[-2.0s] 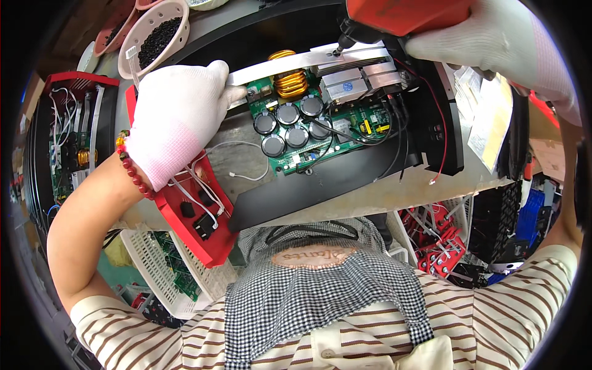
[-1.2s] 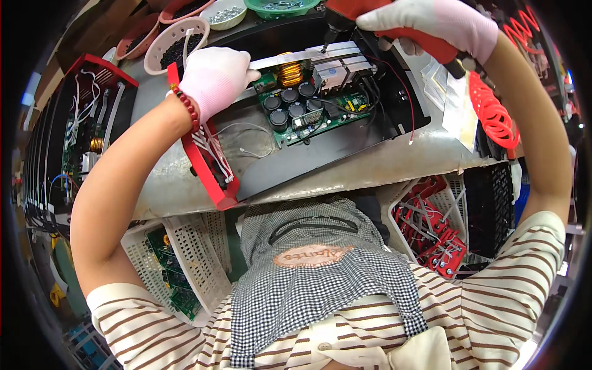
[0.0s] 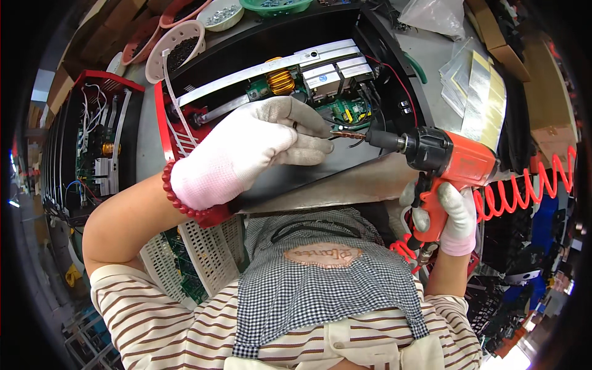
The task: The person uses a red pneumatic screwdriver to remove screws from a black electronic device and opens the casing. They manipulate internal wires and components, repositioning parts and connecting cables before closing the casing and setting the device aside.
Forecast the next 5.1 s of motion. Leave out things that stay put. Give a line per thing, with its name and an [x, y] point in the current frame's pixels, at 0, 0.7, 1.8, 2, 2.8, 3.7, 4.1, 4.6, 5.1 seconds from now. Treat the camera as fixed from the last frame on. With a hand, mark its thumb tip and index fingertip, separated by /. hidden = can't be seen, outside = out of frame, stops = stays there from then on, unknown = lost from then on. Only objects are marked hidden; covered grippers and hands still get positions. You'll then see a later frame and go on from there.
red pneumatic screwdriver: [455, 162] [471, 162] [424, 26] [403, 18] [335, 12] [383, 17] [383, 13] [365, 9] [348, 13]
black electronic device with red end panel: [296, 102] [296, 102] [294, 117] [295, 116] [293, 116] [297, 117] [293, 118] stops
small black screw: [331, 134] [332, 115] [315, 53] [315, 55] [304, 58] stops
left hand: [316, 117]/[323, 123] [336, 112]/[331, 112] [253, 81]/[249, 71] [256, 79]/[250, 77] [257, 83]/[252, 78] [261, 72]/[258, 69] [258, 74]/[256, 71] [259, 74]/[256, 73] [256, 78]/[252, 75]
right hand: [448, 185]/[423, 163] [463, 189]/[432, 158] [430, 44]/[427, 53] [394, 34]/[406, 52] [344, 30]/[402, 35] [334, 2]/[384, 21] [364, 16]/[394, 24] [358, 39]/[381, 18] [345, 33]/[402, 30]

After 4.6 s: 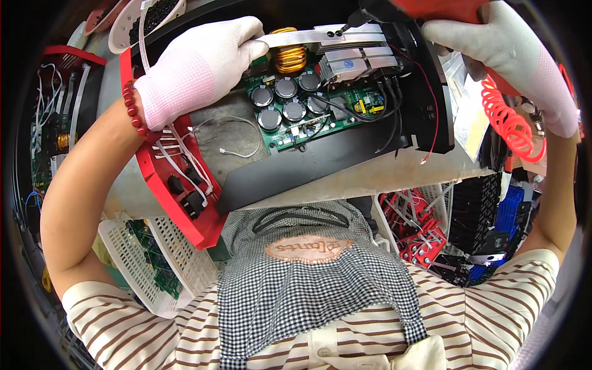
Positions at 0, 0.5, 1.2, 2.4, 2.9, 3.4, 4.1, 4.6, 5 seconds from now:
red pneumatic screwdriver: [439, 11] [419, 7] [485, 120] [464, 119] stops
black electronic device with red end panel: [296, 102] [294, 103] [289, 96] [291, 115] [374, 116] [422, 122] [318, 82] [307, 90] [298, 81]
left hand: [257, 45]/[250, 43] [253, 50]/[246, 46] [262, 44]/[253, 36] [124, 75]/[146, 69] [250, 151]/[291, 172] [312, 5]/outside [172, 114]/[157, 113] [69, 176]/[80, 121] outside
right hand: [420, 38]/[440, 21] [409, 27]/[457, 42] [483, 105]/[472, 106] [467, 66]/[468, 53] unknown

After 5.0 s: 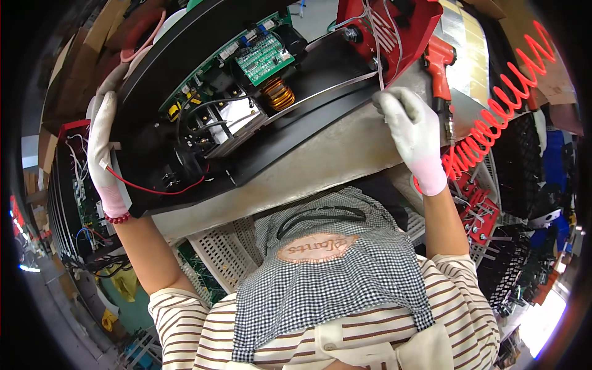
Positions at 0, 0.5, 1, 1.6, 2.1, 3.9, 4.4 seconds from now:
black electronic device with red end panel: [250, 92] [252, 87] [259, 88] [257, 93] [254, 99] [264, 57] [267, 49]
left hand: [100, 93]/[123, 64] [102, 120]/[114, 90] [104, 120]/[130, 90] [114, 125]/[122, 97] [122, 137]/[110, 98] [281, 102]/[273, 84] [276, 95]/[266, 78]
right hand: [383, 96]/[381, 95] [339, 78]/[343, 57] [392, 80]/[406, 85] [408, 84]/[407, 73] [406, 65]/[406, 58] [389, 5]/[397, 9] [393, 46]/[399, 39]

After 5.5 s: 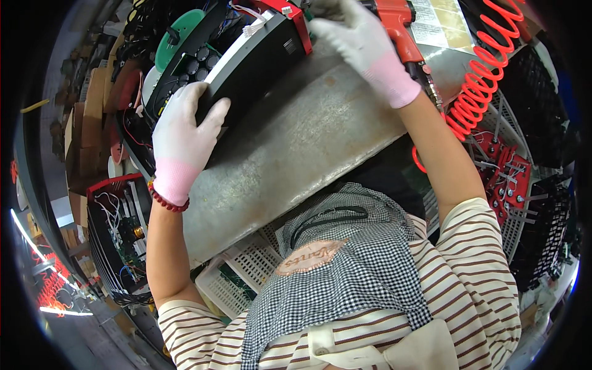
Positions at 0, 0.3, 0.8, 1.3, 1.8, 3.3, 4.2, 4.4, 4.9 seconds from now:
black electronic device with red end panel: [227, 69] [227, 74] [268, 134] [272, 132] [263, 128] [242, 126] [237, 120] stops
thin white cable with connector: [292, 15] [292, 15] [292, 15] [292, 15] [292, 15] [292, 15] [353, 78] [316, 100] [280, 75]
white ribbon cable with connector: [250, 15] [250, 15] [250, 15] [285, 49] [246, 56] [292, 71] stops
left hand: [221, 99]/[204, 87] [233, 105]/[210, 101] [299, 63]/[287, 27] [297, 46]/[290, 45] [218, 38]/[219, 38] [210, 210]/[198, 202] [309, 171]/[310, 152] [281, 169]/[288, 153] [278, 195]/[279, 190]
right hand: [315, 22]/[315, 6] [303, 44]/[305, 30] [332, 63]/[342, 28] [336, 62]/[334, 30] [339, 64]/[342, 32] [350, 62]/[347, 44] [309, 120]/[314, 112] [294, 133]/[292, 142] [292, 196]/[261, 180]

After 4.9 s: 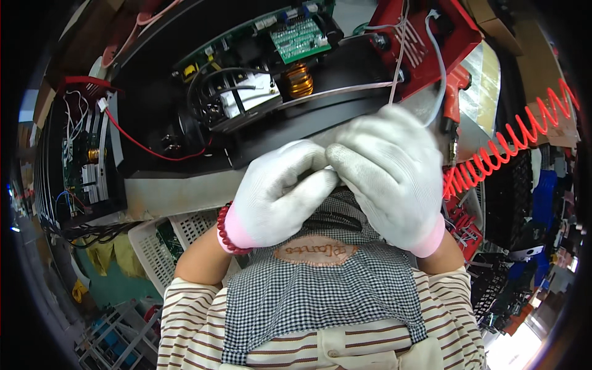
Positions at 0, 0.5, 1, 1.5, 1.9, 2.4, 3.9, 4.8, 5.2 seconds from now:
thin white cable with connector: [441, 88] [436, 76] [437, 42] [423, 50] [416, 41] [422, 29] [400, 56] stops
white ribbon cable with connector: [399, 60] [399, 60] [399, 60] [399, 60] [399, 60] hidden [391, 42] [388, 20] [390, 17]
left hand: [327, 177]/[325, 171] [314, 159]/[316, 155] outside [295, 7]/outside [296, 8]/outside [266, 7]/outside [355, 26]/[369, 17] [283, 67]/[254, 79] [284, 71]/[279, 82]
right hand: [350, 183]/[339, 154] [333, 149]/[334, 134] [359, 24]/[365, 24] [322, 29]/[333, 34] [318, 25]/[332, 31] [321, 23]/[338, 32] [400, 50]/[390, 47] [304, 87]/[294, 67] [309, 87]/[309, 64]

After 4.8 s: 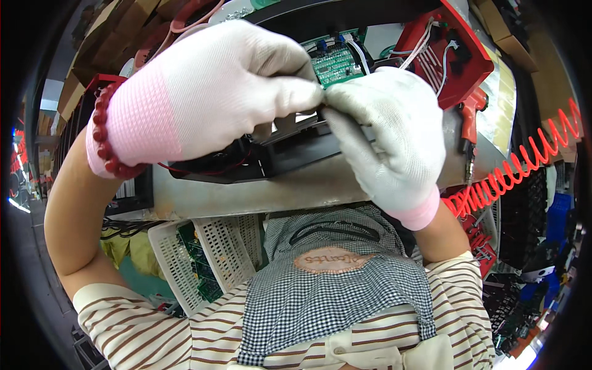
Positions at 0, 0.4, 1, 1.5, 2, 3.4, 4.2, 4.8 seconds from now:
black electronic device with red end panel: [310, 102] [310, 102] [310, 102] [291, 90] [295, 97] [316, 101] [319, 96] [319, 96]
white ribbon cable with connector: [413, 55] [416, 52] [417, 58] [421, 48] [365, 75] [375, 89] stops
left hand: [330, 97]/[300, 102] [328, 99]/[320, 105] [315, 108]/[317, 96] [306, 5]/outside [281, 45]/[272, 20] [258, 44]/[267, 14] [281, 17]/outside [392, 51]/[403, 46]
right hand: [342, 112]/[337, 96] [345, 111]/[348, 92] [382, 39]/[385, 33] [332, 64]/[337, 56] [328, 65]/[341, 62] [409, 128]/[407, 112] [397, 91]/[393, 80] [412, 107]/[426, 74]

